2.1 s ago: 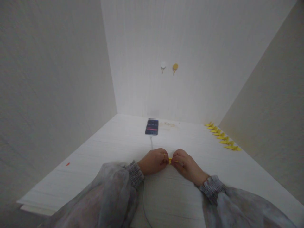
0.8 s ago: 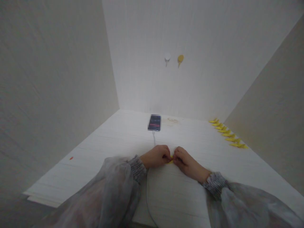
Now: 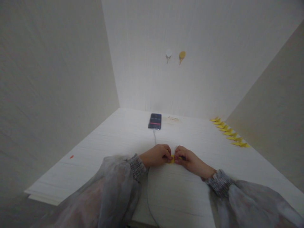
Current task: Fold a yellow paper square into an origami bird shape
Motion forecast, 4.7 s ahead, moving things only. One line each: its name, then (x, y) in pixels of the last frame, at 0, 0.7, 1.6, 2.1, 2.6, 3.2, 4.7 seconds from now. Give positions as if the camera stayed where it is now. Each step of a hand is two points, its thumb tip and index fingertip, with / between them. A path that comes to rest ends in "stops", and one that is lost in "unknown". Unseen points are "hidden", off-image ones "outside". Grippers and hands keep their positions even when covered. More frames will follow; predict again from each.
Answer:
right hand: (174, 161)/(176, 163) (177, 157)/(177, 161) (177, 158)/(178, 158) (178, 161)/(177, 158) (173, 159)/(175, 157) (175, 159)/(177, 158) (179, 152)/(176, 154)

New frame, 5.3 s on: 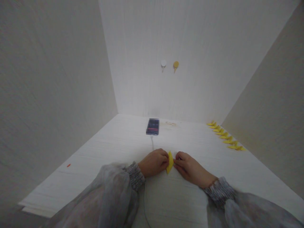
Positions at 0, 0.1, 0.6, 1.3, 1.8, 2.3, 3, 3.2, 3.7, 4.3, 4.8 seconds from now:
left hand: (170, 164)/(171, 166) (170, 163)/(171, 165) (169, 163)/(173, 165) (169, 165)/(171, 166) (168, 167)/(171, 169) (171, 167)/(167, 171) (171, 167)/(168, 164) (171, 167)/(168, 164) (171, 167)/(168, 164) (169, 169)/(166, 167) (169, 170)/(166, 168)

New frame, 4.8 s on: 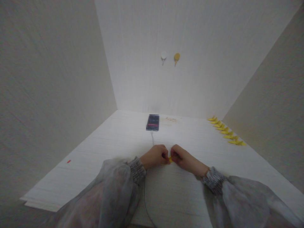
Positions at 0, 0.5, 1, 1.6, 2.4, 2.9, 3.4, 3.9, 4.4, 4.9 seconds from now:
left hand: (169, 163)/(166, 162) (169, 163)/(170, 156) (168, 160)/(169, 162) stops
right hand: (176, 158)/(173, 157) (176, 158)/(173, 159) (171, 161)/(171, 162) (171, 162)/(172, 165) (173, 159)/(174, 162) (174, 158)/(173, 161) (173, 158)/(173, 161) (174, 159)/(173, 160) (179, 157)/(173, 158) (170, 160)/(171, 157)

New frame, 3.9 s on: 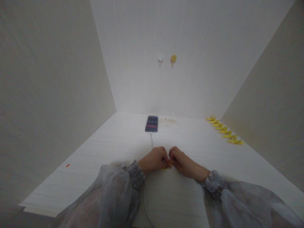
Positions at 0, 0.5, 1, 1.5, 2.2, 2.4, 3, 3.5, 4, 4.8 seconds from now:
yellow origami paper: (170, 163) (171, 163) (171, 161) (172, 161) (172, 164) (173, 161) (176, 157) (168, 144) stops
left hand: (171, 167)/(169, 165) (170, 168)/(169, 166) (170, 167)/(169, 166) (172, 168)/(170, 165) (171, 171)/(171, 164) (173, 170)/(171, 166) (173, 161)/(172, 152) (169, 145)/(164, 138) (169, 145)/(166, 141) (167, 147)/(165, 146)
right hand: (173, 161)/(173, 162) (178, 159)/(172, 161) (169, 163)/(170, 159) (173, 162)/(171, 158) (173, 160)/(172, 157) (174, 161)/(173, 155) (176, 160)/(176, 156) (169, 146)/(168, 141) (171, 144)/(170, 141) (170, 146)/(170, 147)

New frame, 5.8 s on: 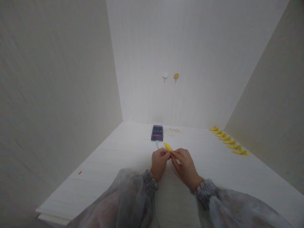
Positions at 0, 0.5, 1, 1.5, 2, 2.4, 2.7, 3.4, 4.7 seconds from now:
yellow origami paper: (170, 149) (172, 149) (172, 150) (174, 152) (175, 151) (175, 153) (175, 153) (173, 152) (171, 155)
left hand: (171, 153)/(172, 154) (173, 153)/(176, 155) (174, 152)/(174, 152) (174, 153)/(175, 153) (173, 153)/(173, 151) (175, 155)/(172, 150) (175, 155)/(173, 152) (172, 152)/(169, 149) (173, 154)/(163, 150)

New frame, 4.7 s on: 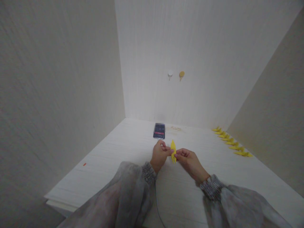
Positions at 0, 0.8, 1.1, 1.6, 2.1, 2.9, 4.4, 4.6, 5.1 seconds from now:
left hand: (175, 150)/(165, 146) (177, 152)/(167, 147) (178, 155)/(169, 147) (177, 153)/(173, 148) (176, 153)/(173, 147) (177, 153)/(173, 148) (177, 154)/(176, 153) (177, 154)/(175, 151) (177, 153)/(170, 144)
right hand: (175, 155)/(175, 155) (176, 155)/(177, 154) (178, 154)/(179, 154) (179, 153)/(180, 149) (179, 153)/(180, 148) (179, 153)/(179, 150) (181, 153)/(179, 152) (179, 153)/(179, 151) (179, 154)/(181, 147)

